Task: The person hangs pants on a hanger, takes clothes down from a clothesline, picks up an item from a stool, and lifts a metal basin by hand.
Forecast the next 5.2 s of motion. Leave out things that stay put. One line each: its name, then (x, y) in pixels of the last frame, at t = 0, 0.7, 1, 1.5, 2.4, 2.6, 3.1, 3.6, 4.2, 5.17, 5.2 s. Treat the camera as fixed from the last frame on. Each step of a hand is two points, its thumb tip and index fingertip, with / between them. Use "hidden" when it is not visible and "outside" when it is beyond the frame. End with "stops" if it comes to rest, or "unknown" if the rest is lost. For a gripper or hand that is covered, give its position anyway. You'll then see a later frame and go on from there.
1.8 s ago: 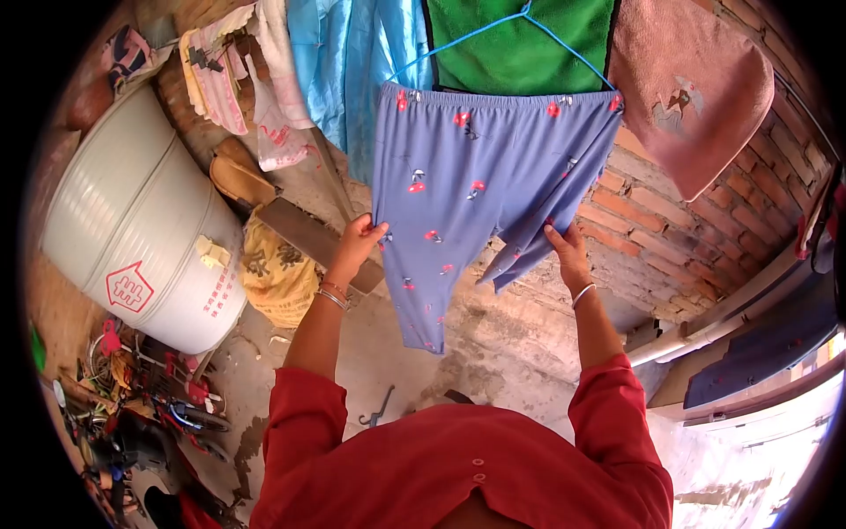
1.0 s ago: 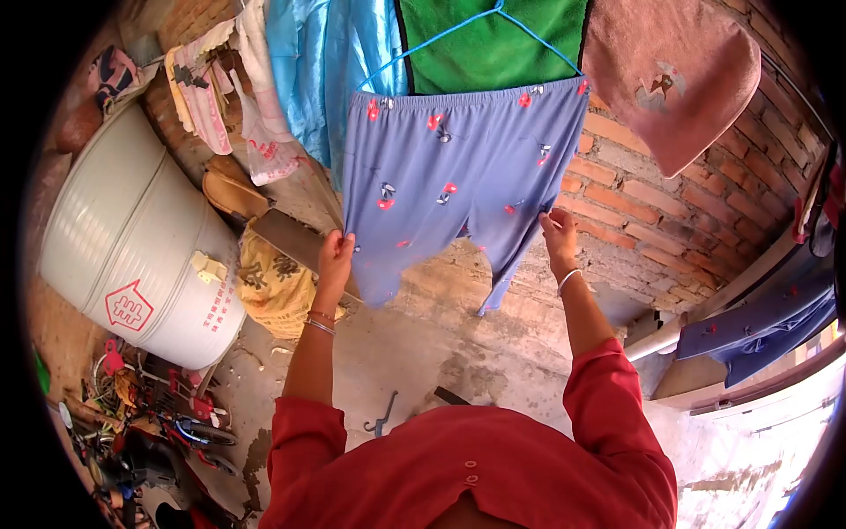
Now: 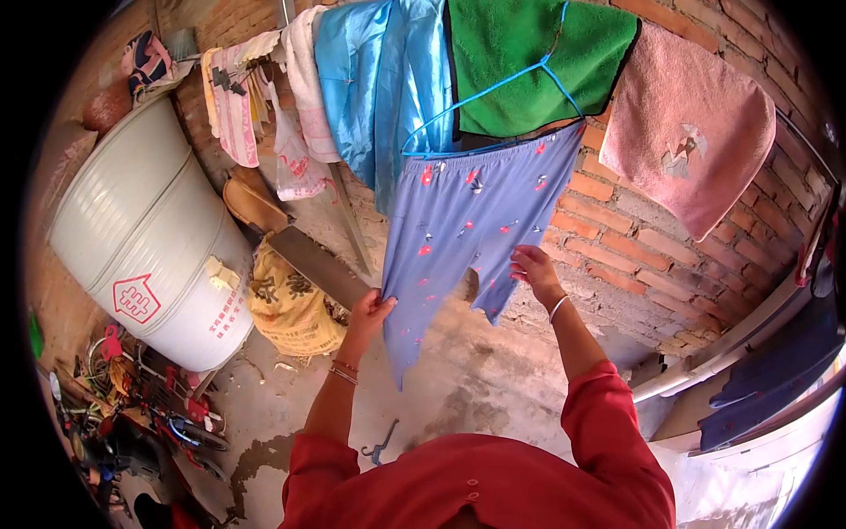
blue cherry-print pants: (473, 222) (498, 246) (497, 278) (527, 279) (508, 245) (503, 248) (503, 266) (498, 271) (486, 248) (498, 247) (497, 247)
left hand: (393, 300)/(393, 300) (421, 347)/(424, 339) (445, 353)/(449, 342) (482, 381)/(489, 375) (518, 379)/(519, 366) (517, 382)/(520, 366) (498, 389)/(505, 367) (491, 378)/(497, 376) (468, 335)/(483, 344) (466, 348)/(500, 351) (470, 348)/(500, 351)
right hand: (515, 254)/(514, 250) (441, 340)/(441, 340) (468, 360)/(461, 363) (515, 355)/(508, 353) (526, 379)/(527, 358) (515, 386)/(522, 359) (511, 377)/(509, 369) (499, 387)/(496, 359) (499, 386)/(501, 378) (494, 386)/(490, 368) (492, 389)/(487, 370)

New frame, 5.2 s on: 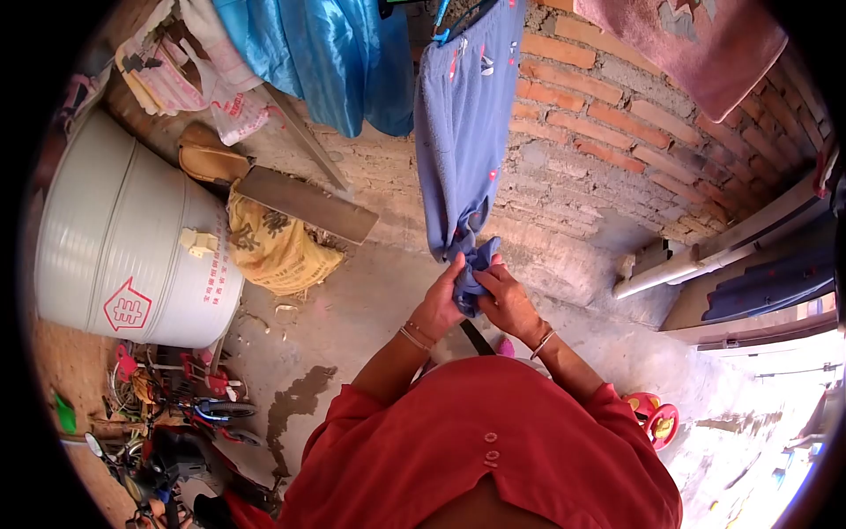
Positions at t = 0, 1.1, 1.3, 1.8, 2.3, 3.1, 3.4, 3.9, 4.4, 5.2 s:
blue cherry-print pants: (464, 126) (450, 124) (451, 119) (444, 114) (435, 112) (438, 114) (437, 115) (428, 121) (436, 135) (442, 151)
left hand: (452, 249)/(489, 247) (501, 222)/(501, 216) (487, 208)/(493, 228) (475, 194)/(485, 215) (490, 190)/(494, 205) (517, 194)/(511, 222) (500, 218)/(510, 211) (465, 255)/(473, 259) (465, 304)/(462, 297) (415, 305)/(410, 306)
right hand: (486, 294)/(477, 273) (492, 268)/(493, 252) (489, 281)/(484, 269) (507, 275)/(492, 245) (508, 238)/(507, 222) (494, 253)/(492, 227) (529, 231)/(517, 217) (489, 283)/(496, 278) (483, 271)/(483, 262) (493, 266)/(493, 263)

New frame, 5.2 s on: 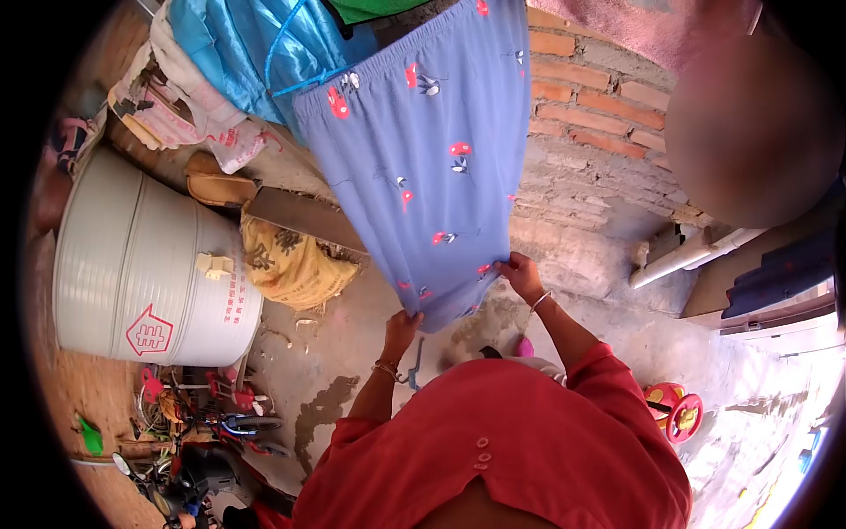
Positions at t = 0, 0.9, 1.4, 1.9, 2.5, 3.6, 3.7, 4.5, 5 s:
blue cherry-print pants: (434, 159) (447, 141) (457, 136) (466, 137) (482, 133) (456, 127) stops
blue long-sleeved buttoned shirt: (783, 275) (783, 275) (783, 275) (783, 275) (783, 275) (783, 275) (783, 275) (836, 276) hidden
left hand: (419, 315)/(416, 316) (441, 270)/(433, 258) (417, 249)/(411, 249) (403, 255)/(398, 259) (390, 270)/(389, 268) (526, 314)/(527, 313) (555, 322)/(556, 322) (665, 322)/(665, 323) (701, 288)/(700, 281)
right hand: (492, 270)/(493, 267) (490, 280)/(489, 274) (514, 306)/(513, 302) (494, 309)/(493, 305) (480, 330)/(480, 326) (559, 350)/(556, 345) (602, 344)/(600, 340) (762, 315)/(773, 323) (750, 290)/(746, 294)

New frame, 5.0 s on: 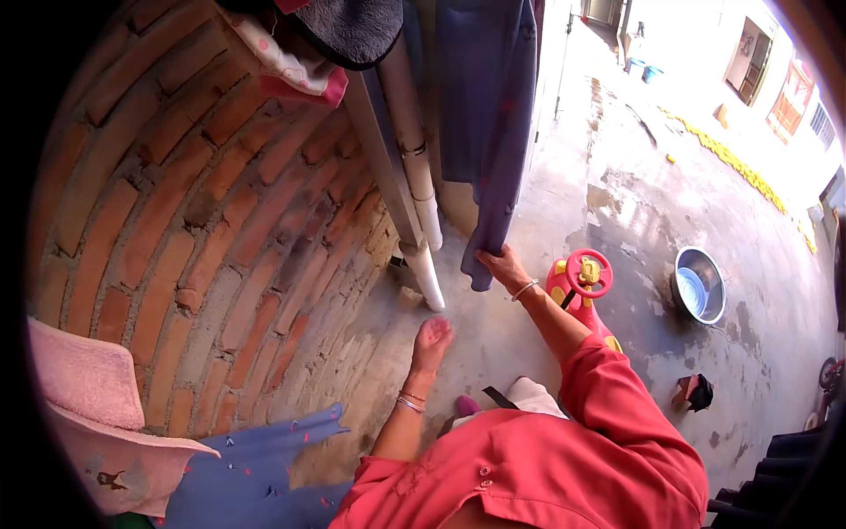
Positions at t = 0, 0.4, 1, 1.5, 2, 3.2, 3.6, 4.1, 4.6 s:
blue long-sleeved buttoned shirt: (489, 112) (473, 109) (494, 83) (482, 80) (500, 72) (523, 73) (514, 89) (505, 96) (530, 78)
left hand: (452, 331)/(446, 321) (464, 291)/(463, 285) (429, 272)/(434, 278) (435, 285)/(438, 290) (448, 274)/(449, 278) (501, 241)/(477, 221) (488, 256)/(478, 240) (506, 260)/(477, 246) (519, 232)/(494, 218)
right hand: (477, 251)/(480, 253) (454, 295)/(450, 283) (510, 227)/(505, 228) (481, 219)/(477, 219) (495, 167)/(487, 156) (505, 226)/(508, 218) (549, 166)/(544, 161) (493, 214)/(488, 206) (531, 244)/(523, 247)

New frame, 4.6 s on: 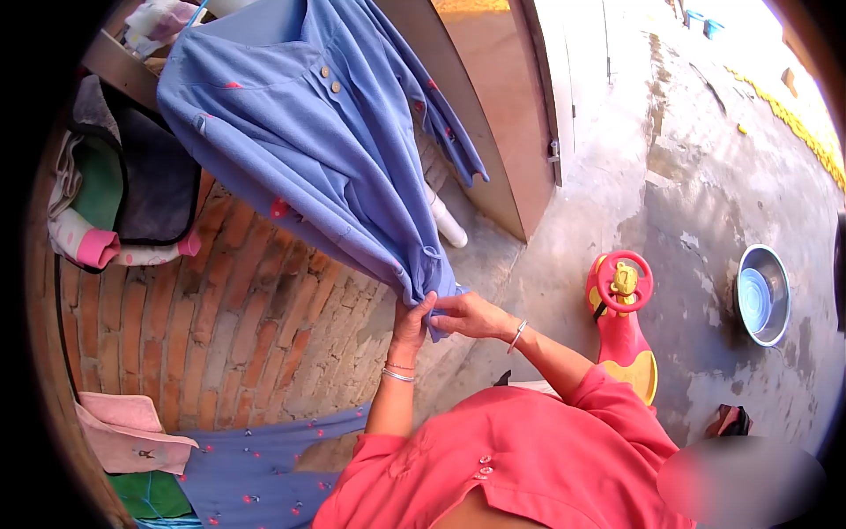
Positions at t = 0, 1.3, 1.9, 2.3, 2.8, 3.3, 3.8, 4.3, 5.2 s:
blue long-sleeved buttoned shirt: (337, 145) (349, 141) (325, 146) (314, 157) (352, 140) (356, 143) (369, 137) (362, 134) (377, 117)
left hand: (434, 296)/(423, 270) (463, 239)/(471, 246) (439, 283)/(434, 271) (439, 303)/(430, 291) (475, 284)/(472, 254) (493, 251)/(493, 247) (522, 257)/(515, 235) (491, 217)/(492, 222) (511, 186)/(515, 191)
right hand: (437, 317)/(437, 314) (488, 295)/(452, 278) (485, 217)/(479, 192) (457, 188)/(453, 177) (478, 249)/(472, 231) (507, 314)/(501, 260) (527, 287)/(528, 262) (542, 305)/(568, 243) (509, 226)/(514, 213)

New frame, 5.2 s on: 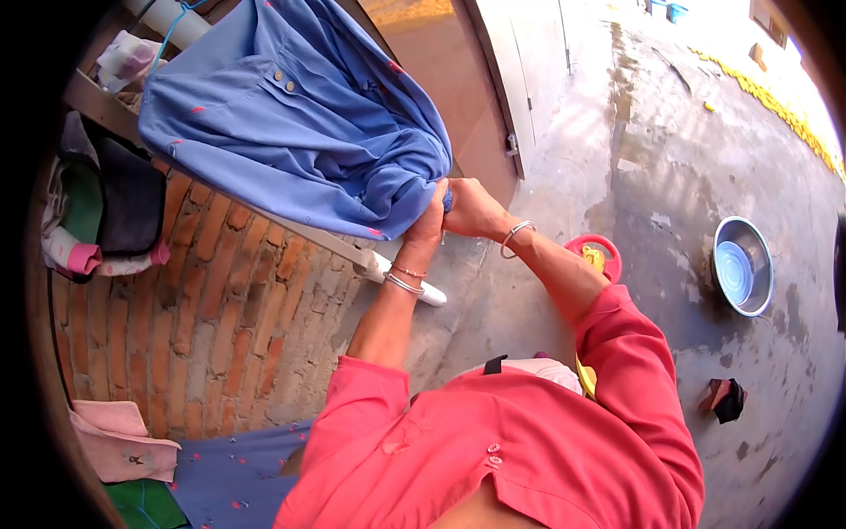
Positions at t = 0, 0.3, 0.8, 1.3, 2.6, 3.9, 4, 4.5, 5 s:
blue long-sleeved buttoned shirt: (311, 126) (323, 113) (326, 109) (313, 130) (338, 157) (338, 134) (338, 134) (333, 140) (340, 136)
left hand: (438, 174)/(445, 179) (452, 159)/(449, 159) (460, 157)/(458, 159) (431, 187)/(444, 178) (397, 271)/(404, 257) (356, 322)/(363, 319) (346, 325)/(354, 321) (356, 313)/(352, 309) (350, 296)/(355, 299)
right hand: (439, 212)/(445, 199) (442, 201)/(445, 194) (450, 204)/(453, 199) (485, 217)/(474, 198) (518, 206)/(516, 194) (537, 168)/(539, 167) (540, 164)/(539, 163) (539, 169)/(539, 166) (546, 175)/(546, 170)

